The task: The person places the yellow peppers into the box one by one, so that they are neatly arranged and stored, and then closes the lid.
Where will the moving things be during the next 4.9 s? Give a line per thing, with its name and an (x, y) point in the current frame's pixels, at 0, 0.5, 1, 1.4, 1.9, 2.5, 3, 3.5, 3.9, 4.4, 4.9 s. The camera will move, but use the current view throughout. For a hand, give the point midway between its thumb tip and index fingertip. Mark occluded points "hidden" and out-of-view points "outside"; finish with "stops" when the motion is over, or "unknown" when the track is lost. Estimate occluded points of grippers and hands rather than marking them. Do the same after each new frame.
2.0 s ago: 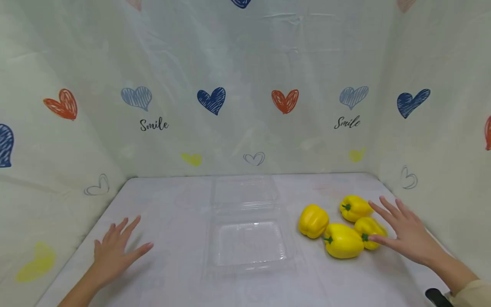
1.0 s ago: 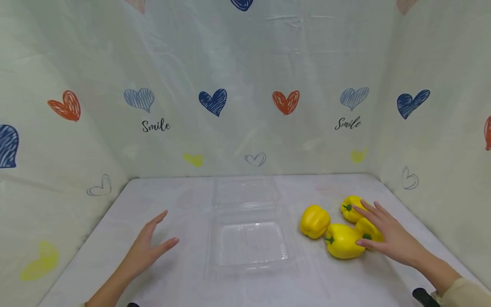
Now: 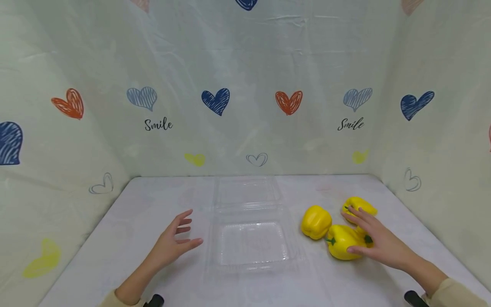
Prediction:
yellow bell pepper: (347, 242) (347, 242) (347, 242) (346, 243) (346, 244) (347, 239) (343, 233) (335, 229) (325, 225) (311, 223) (301, 221)
left hand: (193, 227) (203, 230) (211, 232) stops
right hand: (344, 233) (340, 237) (337, 243) (338, 246) (340, 247) (340, 242) (336, 235) (328, 229) (318, 226) (303, 225) (292, 221)

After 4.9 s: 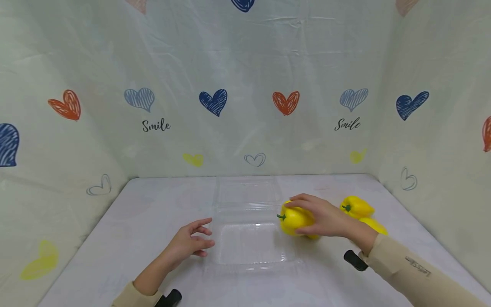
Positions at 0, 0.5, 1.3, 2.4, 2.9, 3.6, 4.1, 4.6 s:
yellow bell pepper: (298, 220) (287, 218) (262, 214) (239, 222) (236, 227) stops
right hand: (289, 221) (278, 219) (252, 217) (226, 225) (222, 230) (235, 221) (250, 218) (266, 215)

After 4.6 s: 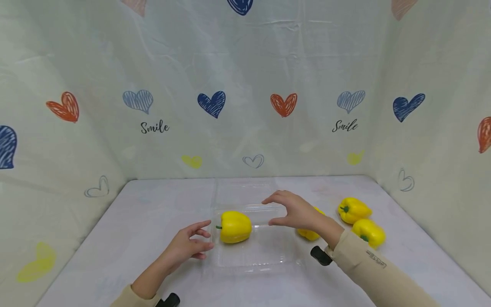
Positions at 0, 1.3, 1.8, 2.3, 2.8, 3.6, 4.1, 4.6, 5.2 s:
yellow bell pepper: (311, 228) (310, 225) (313, 224) (318, 228) (318, 228) (314, 220) (307, 215) (298, 213) (285, 214)
right hand: (264, 216) (301, 222) (315, 224) (312, 228) (314, 230) (311, 222) (304, 216) (294, 214) (281, 216)

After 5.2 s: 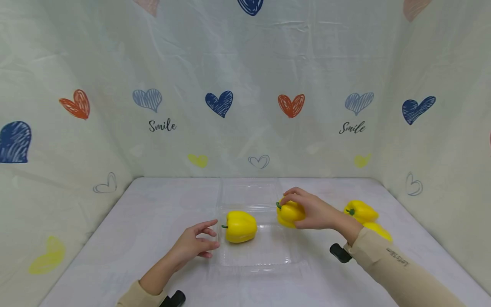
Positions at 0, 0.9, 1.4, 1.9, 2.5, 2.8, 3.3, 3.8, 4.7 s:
yellow bell pepper: (292, 214) (276, 221) (274, 227) stops
right hand: (287, 216) (271, 223) (268, 231) (268, 230) (275, 226) (285, 225) (302, 226) (319, 226) (345, 235)

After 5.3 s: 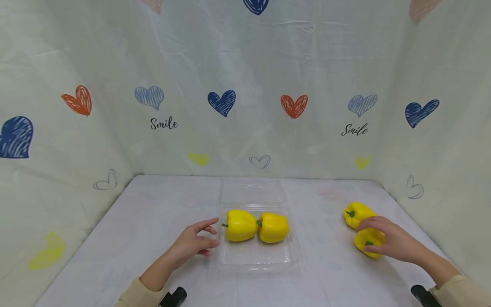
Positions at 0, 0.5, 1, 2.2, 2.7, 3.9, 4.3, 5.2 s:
yellow bell pepper: (371, 242) (372, 242) (371, 244) (346, 237) (329, 234) (283, 235) (269, 239) (244, 249)
right hand: (360, 243) (371, 250) (369, 248) (342, 237) (324, 234) (278, 234) (262, 238) (233, 252)

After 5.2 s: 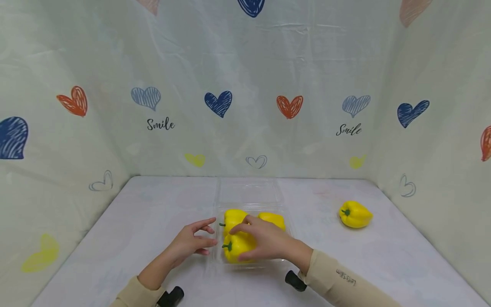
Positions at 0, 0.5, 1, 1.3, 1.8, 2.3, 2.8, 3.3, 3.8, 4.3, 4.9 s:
right hand: (230, 251) (235, 250) (237, 251) (245, 247) (261, 240) (279, 235) (295, 232) (310, 227) (324, 224) (339, 220) (349, 218)

